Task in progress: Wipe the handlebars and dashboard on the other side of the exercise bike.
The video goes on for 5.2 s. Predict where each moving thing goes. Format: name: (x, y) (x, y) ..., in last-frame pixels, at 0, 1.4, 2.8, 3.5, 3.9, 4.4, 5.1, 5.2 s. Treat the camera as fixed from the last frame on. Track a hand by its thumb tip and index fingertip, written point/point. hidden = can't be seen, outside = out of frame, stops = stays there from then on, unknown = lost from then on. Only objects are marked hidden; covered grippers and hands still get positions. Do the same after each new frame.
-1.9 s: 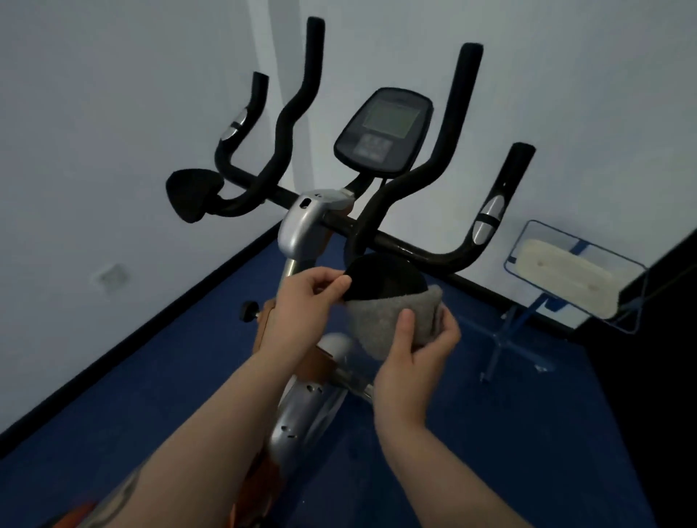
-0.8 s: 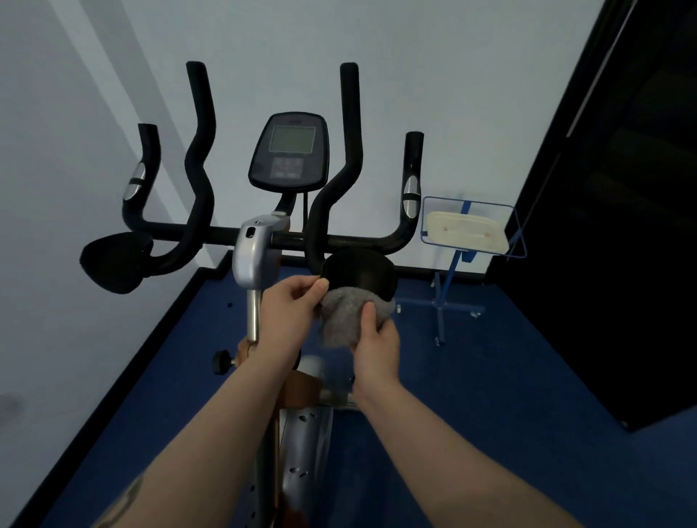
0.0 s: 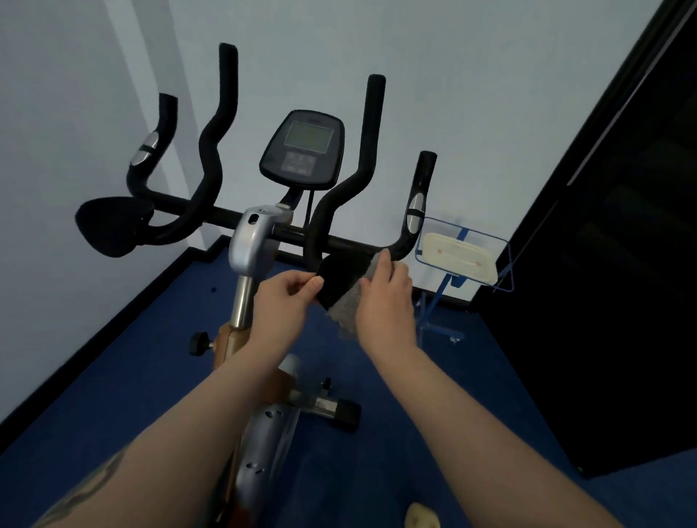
gray cleaning cloth: (353, 302) (358, 290) (346, 290) (350, 297) (358, 296) (374, 314) (377, 321) (383, 317)
left hand: (318, 277)/(320, 278) (334, 296)/(332, 300) (328, 304)/(319, 293) (319, 271)/(325, 261) stops
right hand: (365, 275)/(387, 247) (337, 267)/(317, 259) (326, 264)/(328, 260) (327, 261)/(338, 258) (351, 260)/(359, 263) (371, 283)/(384, 288) (373, 284)/(385, 292) (384, 282)/(392, 290)

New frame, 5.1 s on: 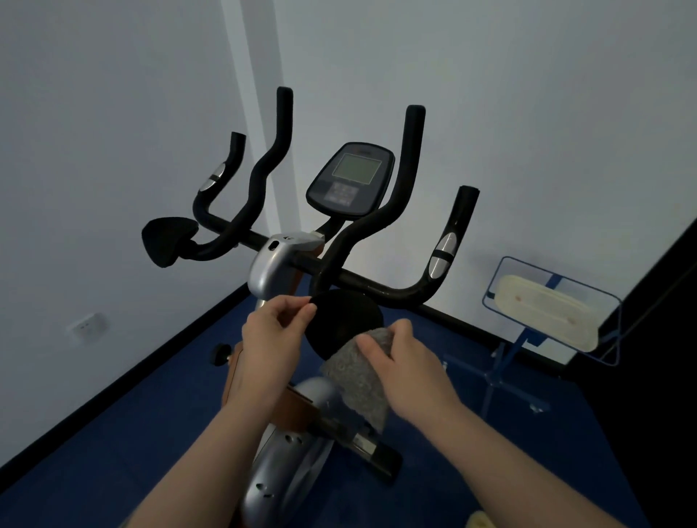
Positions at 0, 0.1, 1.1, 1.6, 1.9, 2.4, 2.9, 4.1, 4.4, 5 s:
gray cleaning cloth: (358, 373) (363, 370) (350, 331) (350, 333) (350, 338) (352, 337) (341, 332) (350, 334) (348, 339) (353, 345)
left hand: (311, 305)/(313, 299) (311, 306)/(313, 301) (312, 305)/(314, 301) (310, 305)/(314, 300) (310, 306)/(313, 299) (313, 325)/(302, 306) (317, 353)/(317, 347) (324, 355)/(319, 352) (325, 357)/(310, 335) (314, 308)/(320, 291)
right hand: (359, 331)/(379, 341) (369, 330)/(385, 341) (354, 282)/(362, 290) (345, 295)/(350, 283) (345, 295)/(343, 290) (336, 300)/(325, 278) (313, 292)/(309, 289) (327, 297)/(326, 295) (324, 289)/(327, 290) (361, 299)/(370, 302)

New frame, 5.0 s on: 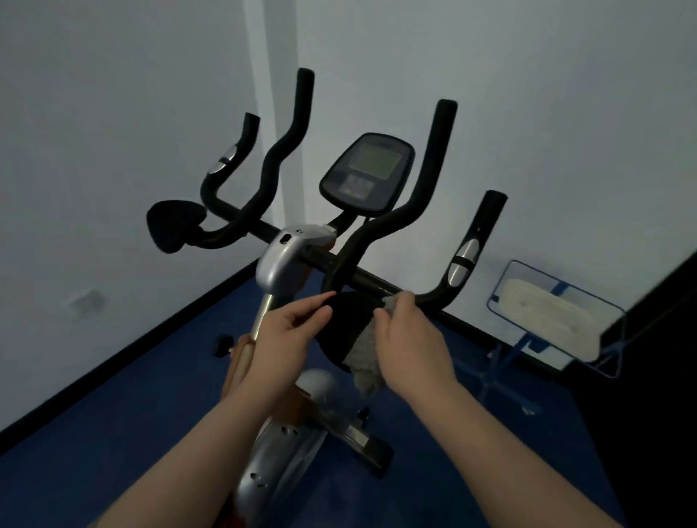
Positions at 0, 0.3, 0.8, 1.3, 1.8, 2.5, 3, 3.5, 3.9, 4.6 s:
gray cleaning cloth: (366, 351) (368, 355) (350, 324) (359, 335) (358, 336) (362, 341) (346, 339) (351, 314) (344, 331) (350, 326)
left hand: (327, 310)/(334, 292) (326, 311)/(333, 294) (323, 311)/(334, 297) (325, 315)/(326, 302) (325, 316)/(323, 303) (321, 321)/(324, 309) (348, 363)/(359, 369) (380, 347)/(376, 362) (384, 354)/(373, 367) (400, 353)/(311, 312)
right hand: (377, 303)/(385, 306) (381, 318)/(389, 329) (350, 281)/(353, 263) (374, 282)/(384, 287) (374, 288)/(385, 286) (345, 287)/(349, 283) (296, 347)/(302, 352) (291, 316)/(326, 313) (297, 319)/(317, 320) (332, 292)/(338, 298)

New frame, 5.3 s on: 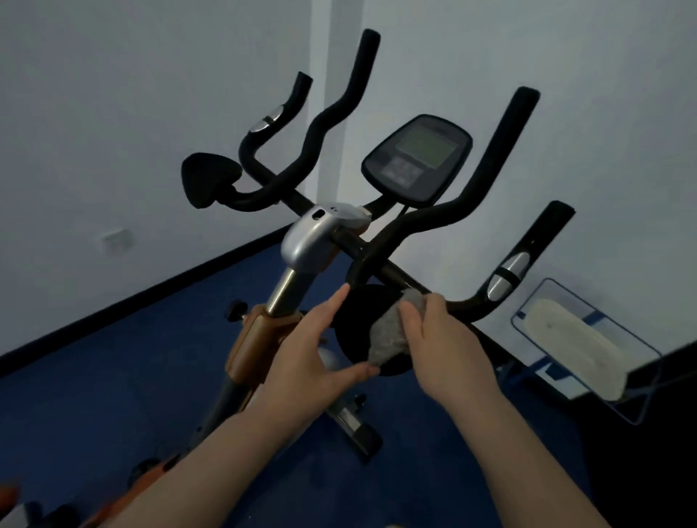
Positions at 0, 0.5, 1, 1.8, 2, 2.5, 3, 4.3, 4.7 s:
gray cleaning cloth: (390, 330) (394, 335) (394, 335) (445, 305) (458, 302) (403, 284) (400, 281) (516, 239) (537, 213)
left hand: (378, 370)/(351, 284) (354, 298)/(369, 278) (355, 296)/(368, 274) (418, 305)/(415, 280) (414, 311)/(411, 281) (397, 290)/(383, 272) (361, 290)/(363, 288) (481, 289)/(488, 273) (489, 261)/(484, 287)
right hand: (403, 299)/(409, 314) (405, 319)/(418, 313) (413, 312)/(420, 320) (467, 314)/(451, 283) (476, 293)/(463, 281) (402, 278)/(405, 272) (398, 277)/(406, 273) (530, 236)/(518, 226) (550, 195)/(538, 191)

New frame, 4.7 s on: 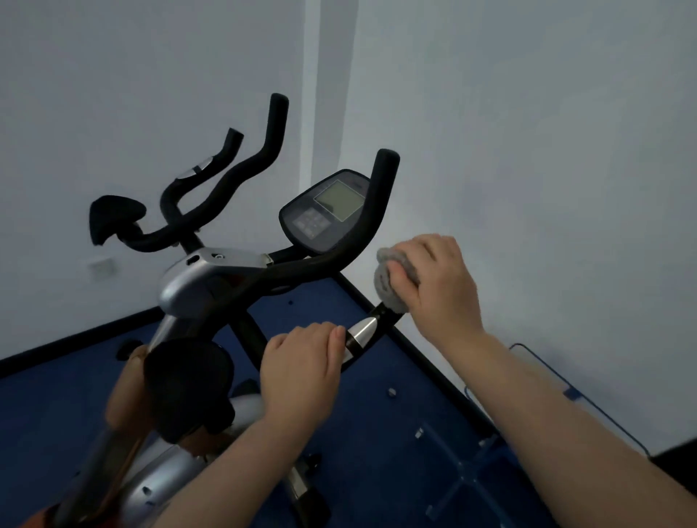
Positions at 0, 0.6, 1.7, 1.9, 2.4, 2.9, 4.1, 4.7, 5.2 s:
gray cleaning cloth: (389, 278) (394, 295) (387, 268) (367, 302) (373, 299) (299, 353) (264, 365) (255, 343) (316, 373)
left hand: (331, 325)/(333, 353) (326, 329)/(326, 357) (328, 326)/(327, 354) (327, 327)/(331, 352) (231, 310)/(242, 304) (203, 331)/(212, 325) (204, 341)/(179, 336) (202, 342)/(182, 335) (249, 357)/(258, 337)
right hand: (394, 260)/(397, 254) (400, 304)/(386, 295) (400, 264)/(394, 255) (388, 282)/(390, 272) (355, 319)/(356, 309) (291, 379)/(285, 361) (243, 331)/(269, 337) (241, 357)/(257, 321) (313, 362)/(323, 350)

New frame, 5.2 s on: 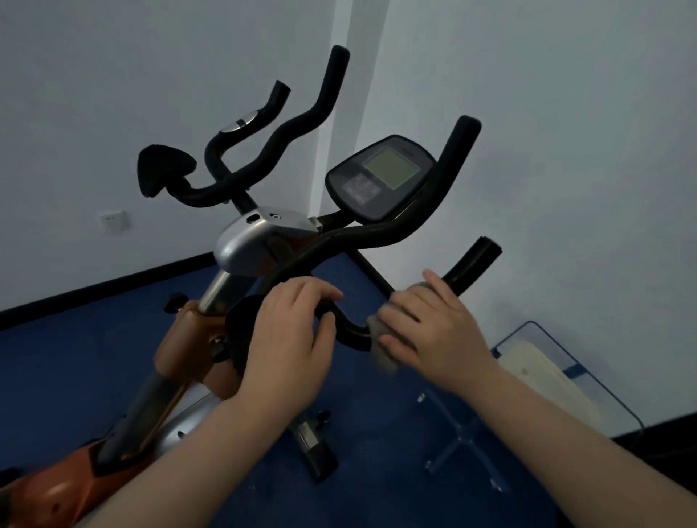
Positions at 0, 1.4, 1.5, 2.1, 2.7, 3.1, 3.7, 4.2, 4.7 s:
gray cleaning cloth: (383, 335) (455, 261) (462, 257) (453, 275) (479, 244) (425, 226) (363, 333) (333, 310) (318, 287)
left hand: (329, 317)/(339, 298) (391, 295)/(382, 340) (398, 295)/(382, 341) (398, 295)/(382, 340) (397, 293)/(386, 337) (380, 290)/(390, 306) (277, 284)/(289, 279) (258, 296)/(247, 301) (262, 297)/(254, 300)
right hand: (383, 325)/(388, 315) (498, 235)/(474, 219) (505, 225)/(481, 228) (483, 271)/(461, 255) (503, 240)/(486, 230) (446, 244)/(446, 232) (364, 337)/(365, 323) (328, 325)/(341, 309) (308, 294)/(319, 288)

